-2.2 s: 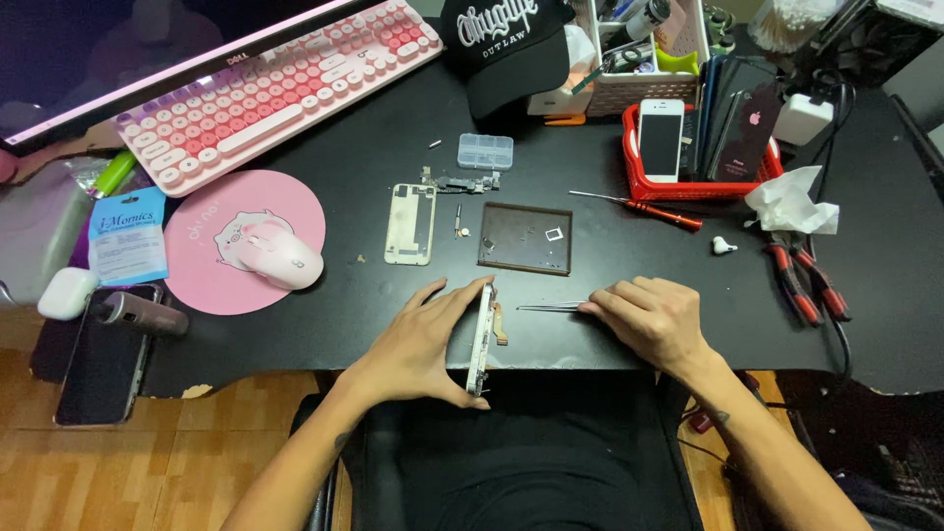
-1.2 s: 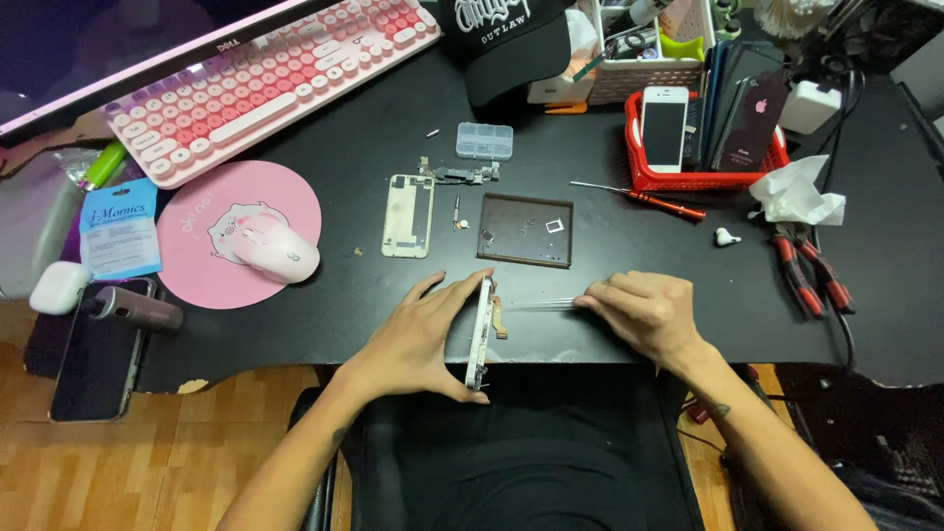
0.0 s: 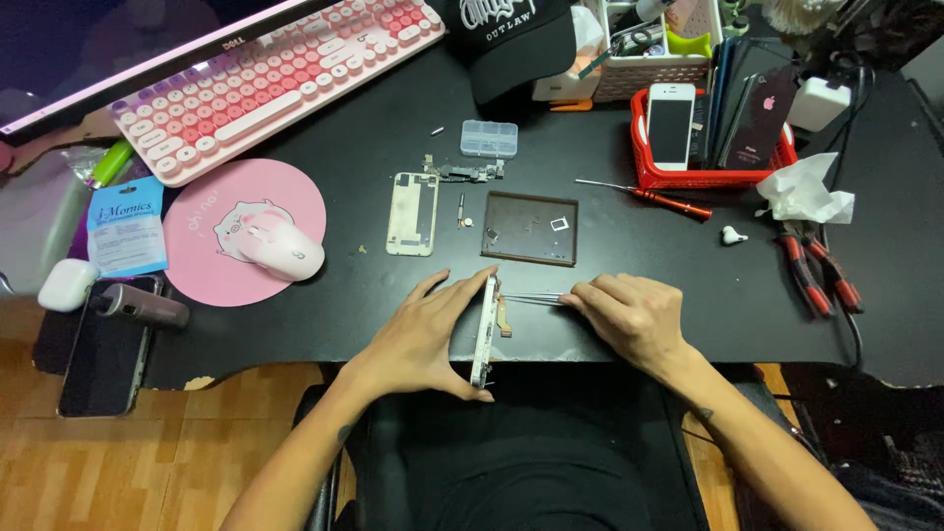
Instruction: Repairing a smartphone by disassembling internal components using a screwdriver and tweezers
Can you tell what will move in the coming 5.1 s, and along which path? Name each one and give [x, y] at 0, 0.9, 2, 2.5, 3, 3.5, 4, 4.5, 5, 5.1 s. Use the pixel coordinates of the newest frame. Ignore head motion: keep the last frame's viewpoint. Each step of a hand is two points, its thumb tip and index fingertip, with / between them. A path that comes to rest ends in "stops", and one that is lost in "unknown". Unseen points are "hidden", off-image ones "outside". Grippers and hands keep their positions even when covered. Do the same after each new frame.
metal tweezers: [552, 299] [560, 295] [587, 241] [591, 232] [585, 242] [584, 239] [583, 239] [583, 249] [556, 305] [555, 306]
right hand: [575, 290]/[581, 298] [576, 282]/[580, 291] [599, 242]/[607, 244] [611, 242]/[608, 238] [604, 244]/[601, 245] [602, 241]/[601, 244] [602, 239]/[599, 242] [615, 252]/[605, 252] [584, 300]/[571, 299] [582, 301]/[569, 301]

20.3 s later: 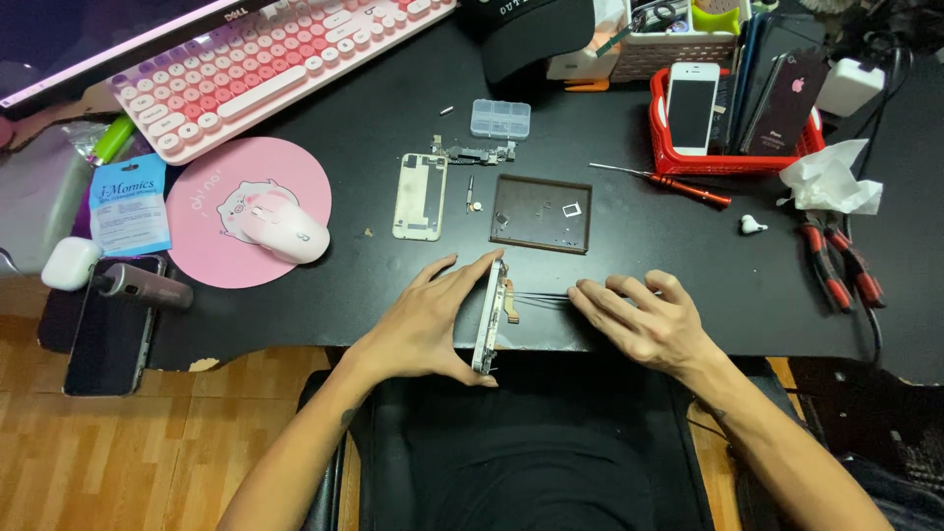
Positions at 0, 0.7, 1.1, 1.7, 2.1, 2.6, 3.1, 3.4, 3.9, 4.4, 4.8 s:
metal tweezers: [563, 298] [607, 260] [630, 264] stops
red precision screwdriver: [693, 190] [693, 190] [680, 186] [679, 224] [549, 247] [539, 250] stops
right hand: [586, 298]/[577, 294] [627, 261]/[621, 260] [690, 209]/[706, 190] [686, 214]/[691, 210] [562, 239]/[558, 224] [548, 245]/[543, 233] stops

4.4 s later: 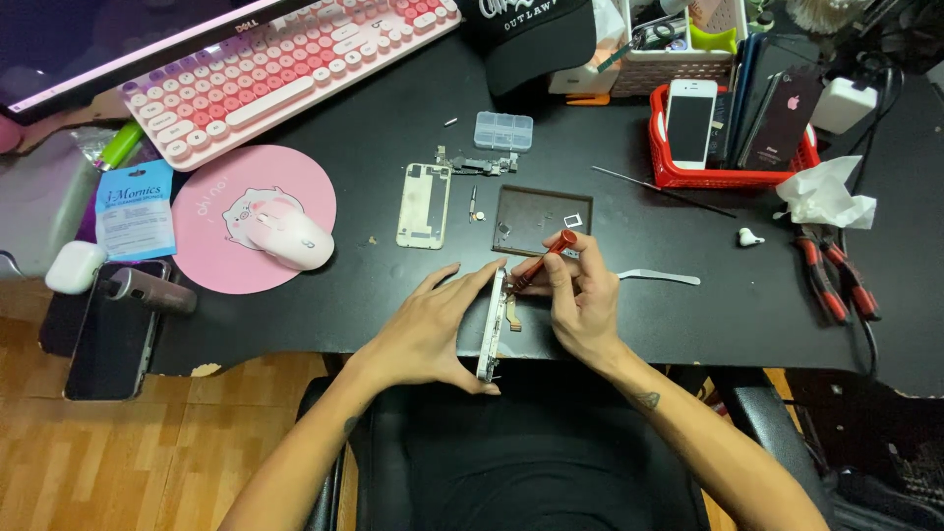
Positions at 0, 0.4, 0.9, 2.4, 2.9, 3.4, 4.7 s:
red precision screwdriver: [541, 261] [541, 262] [538, 268] [511, 275] [516, 273] [519, 280] [509, 269]
right hand: [549, 257]/[544, 246] [547, 257]/[543, 248] [542, 265]/[539, 254] [512, 277]/[515, 257] [514, 279]/[513, 266] [511, 289]/[512, 265] [501, 282]/[503, 259]

